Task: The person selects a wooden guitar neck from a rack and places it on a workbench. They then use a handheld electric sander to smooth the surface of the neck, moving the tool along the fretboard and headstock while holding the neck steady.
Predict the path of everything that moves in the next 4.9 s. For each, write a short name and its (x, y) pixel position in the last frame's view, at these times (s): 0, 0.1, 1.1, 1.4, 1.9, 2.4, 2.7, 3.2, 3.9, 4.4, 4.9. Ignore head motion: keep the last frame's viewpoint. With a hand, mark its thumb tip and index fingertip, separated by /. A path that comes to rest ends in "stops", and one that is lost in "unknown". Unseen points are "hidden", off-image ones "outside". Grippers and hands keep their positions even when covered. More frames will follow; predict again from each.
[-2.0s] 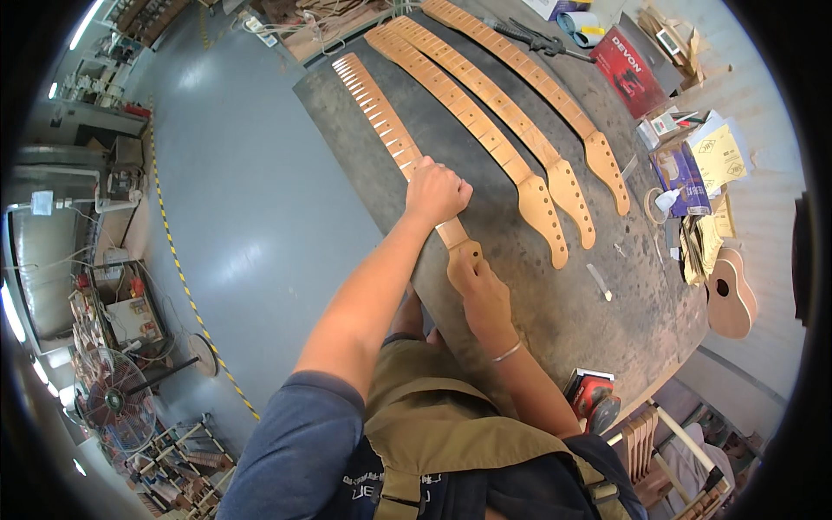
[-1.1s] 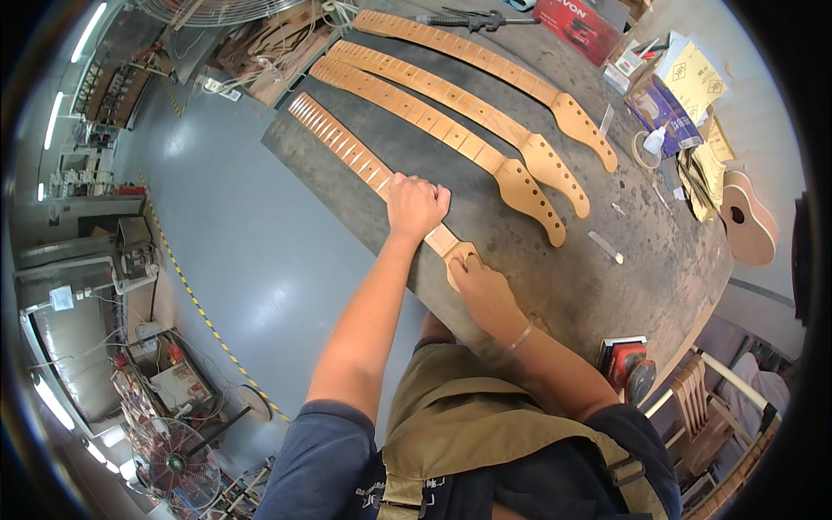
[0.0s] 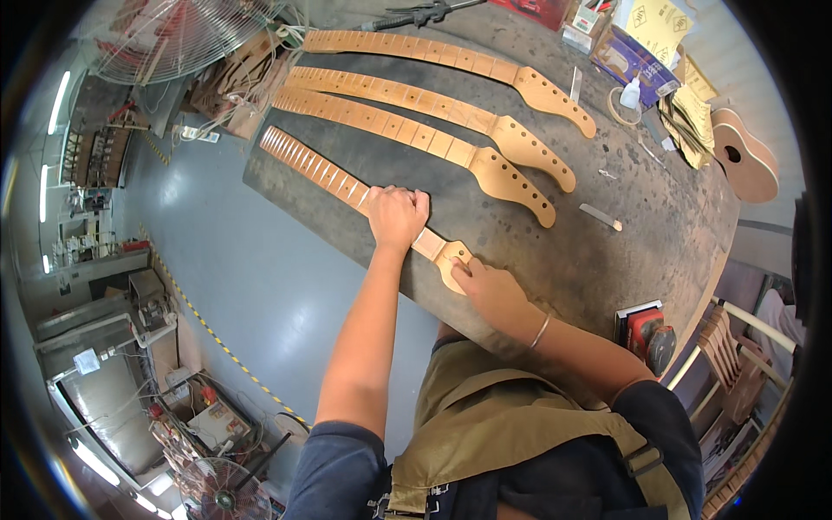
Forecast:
wooden guitar neck with darker fretboard: (367, 201) (364, 198) (364, 201) (363, 198) (364, 199) (365, 201) (365, 200) (366, 201) (372, 202) (408, 149) (416, 144)
thin metal scraper blade: (459, 263) (455, 255) (450, 258) (451, 258) (449, 252) (460, 263) (459, 261) (466, 266) (513, 280) (563, 280) (565, 274)
left hand: (418, 192)/(410, 209) (417, 189)/(409, 205) (415, 190)/(407, 205) (415, 190)/(406, 208) (415, 189)/(407, 204) (417, 191)/(409, 206) (417, 190)/(410, 204) (418, 192)/(410, 207) (424, 195)/(415, 212) (454, 125)/(454, 90) (425, 55)/(429, 51)
right hand: (462, 282)/(458, 270) (460, 280)/(456, 267) (450, 264)/(449, 266) (448, 262)/(447, 265) (455, 257)/(450, 262) (463, 284)/(458, 270) (462, 280)/(455, 263) (469, 284)/(461, 270) (518, 295)/(513, 286) (563, 289)/(567, 277) (563, 285)/(569, 272)

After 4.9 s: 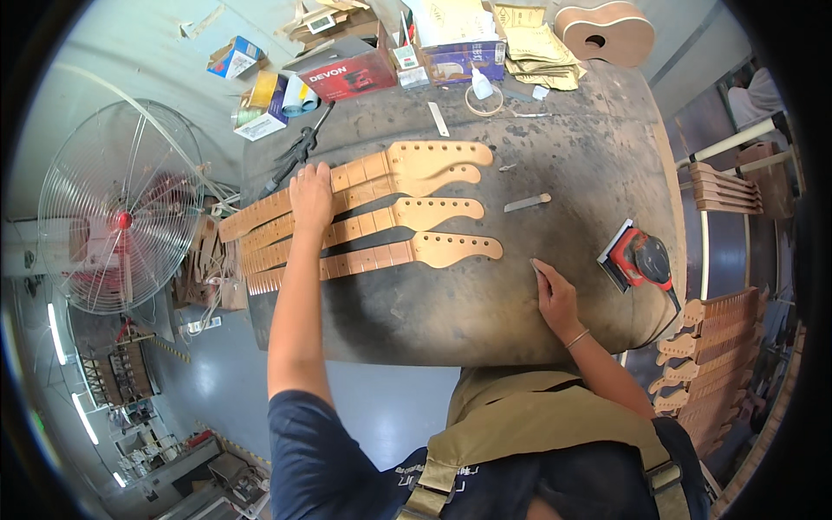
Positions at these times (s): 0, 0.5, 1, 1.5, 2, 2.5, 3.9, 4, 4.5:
wooden guitar neck with shiny frets: (338, 178) (385, 329) (373, 322) (371, 318) (369, 318) (364, 317) (354, 324) (355, 323) (364, 326)
thin metal scraper blade: (536, 266) (512, 285) (463, 323) hidden hidden hidden hidden hidden hidden
left hand: (322, 184)/(323, 179) (382, 327)/(382, 317) (399, 288)/(398, 302) (397, 286)/(398, 301) (398, 287)/(399, 302) (398, 286)/(400, 302) (382, 293)/(374, 292) (383, 293)/(375, 292) (385, 294)/(387, 299)
right hand: (540, 276)/(537, 263) (520, 290)/(508, 281) (485, 333)/(462, 326) (490, 334)/(455, 328) (505, 332)/(463, 325) (480, 332)/(457, 328) (491, 343)/(452, 336) (490, 341)/(453, 334) (484, 335)/(456, 331)

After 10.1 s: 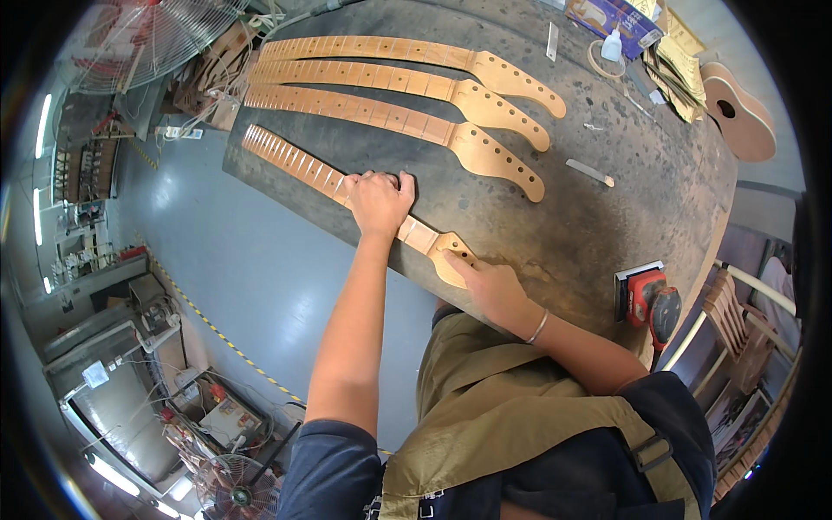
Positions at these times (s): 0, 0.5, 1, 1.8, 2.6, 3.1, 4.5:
thin metal scraper blade: (455, 256) (452, 252) (459, 262) (458, 260) hidden hidden outside
right hand: (468, 282)/(451, 256) (458, 272)/(445, 254) (465, 280)/(449, 259) (465, 280)/(449, 257) (481, 291)/(457, 273) (469, 300)/(443, 275) (507, 12)/outside

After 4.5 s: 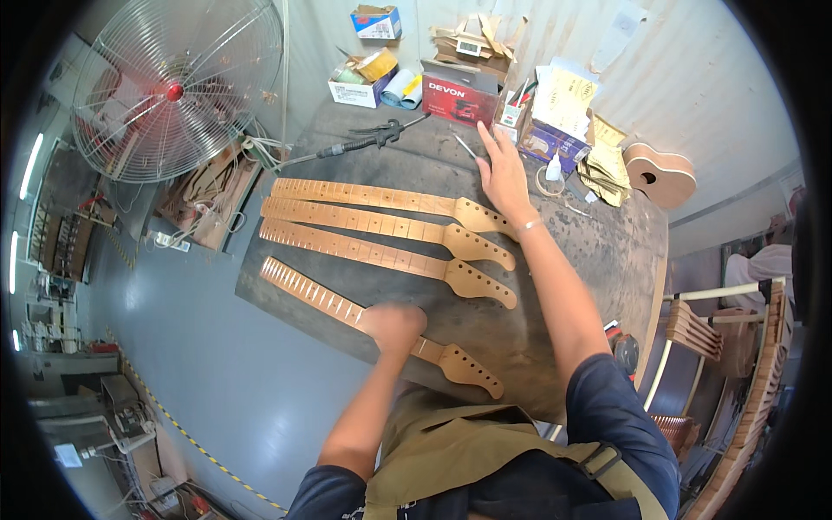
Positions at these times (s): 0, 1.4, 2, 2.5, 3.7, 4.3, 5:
wooden guitar neck with shiny frets: (367, 321) (395, 251) (382, 319) (398, 327) stops
thin metal scraper blade: (465, 147) (488, 145) stops
red and black electric sander: (621, 351) (579, 384) (505, 386) (472, 376) (464, 386) (464, 382) (466, 378)
left hand: (411, 309)/(402, 325) (392, 267)/(382, 243) (403, 335)/(389, 315) (452, 324)/(437, 327) (458, 326)/(443, 332) stops
right hand: (481, 166)/(482, 131) (605, 396)/(593, 376) (511, 393)/(533, 379) (471, 387)/(479, 362) (468, 395)/(473, 371) (468, 392)/(473, 367) (468, 386)/(474, 362)

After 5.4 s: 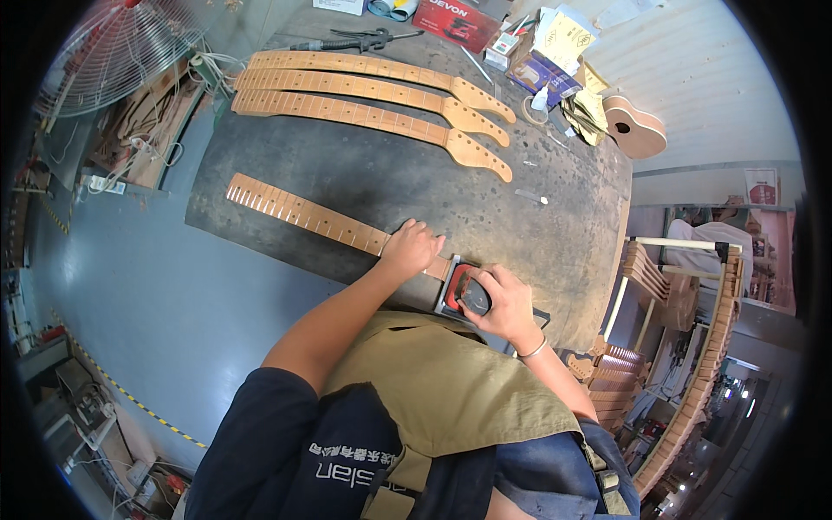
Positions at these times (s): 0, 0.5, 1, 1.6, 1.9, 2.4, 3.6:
red and black electric sander: (467, 291) (468, 289) (465, 291) (466, 289) (470, 289) (489, 302) (465, 290)
right hand: (468, 301)/(473, 273) (471, 299)/(473, 268) (470, 300)/(473, 271) (469, 304)/(470, 272) (476, 304)/(473, 271) (487, 314)/(489, 283) (467, 304)/(472, 274)

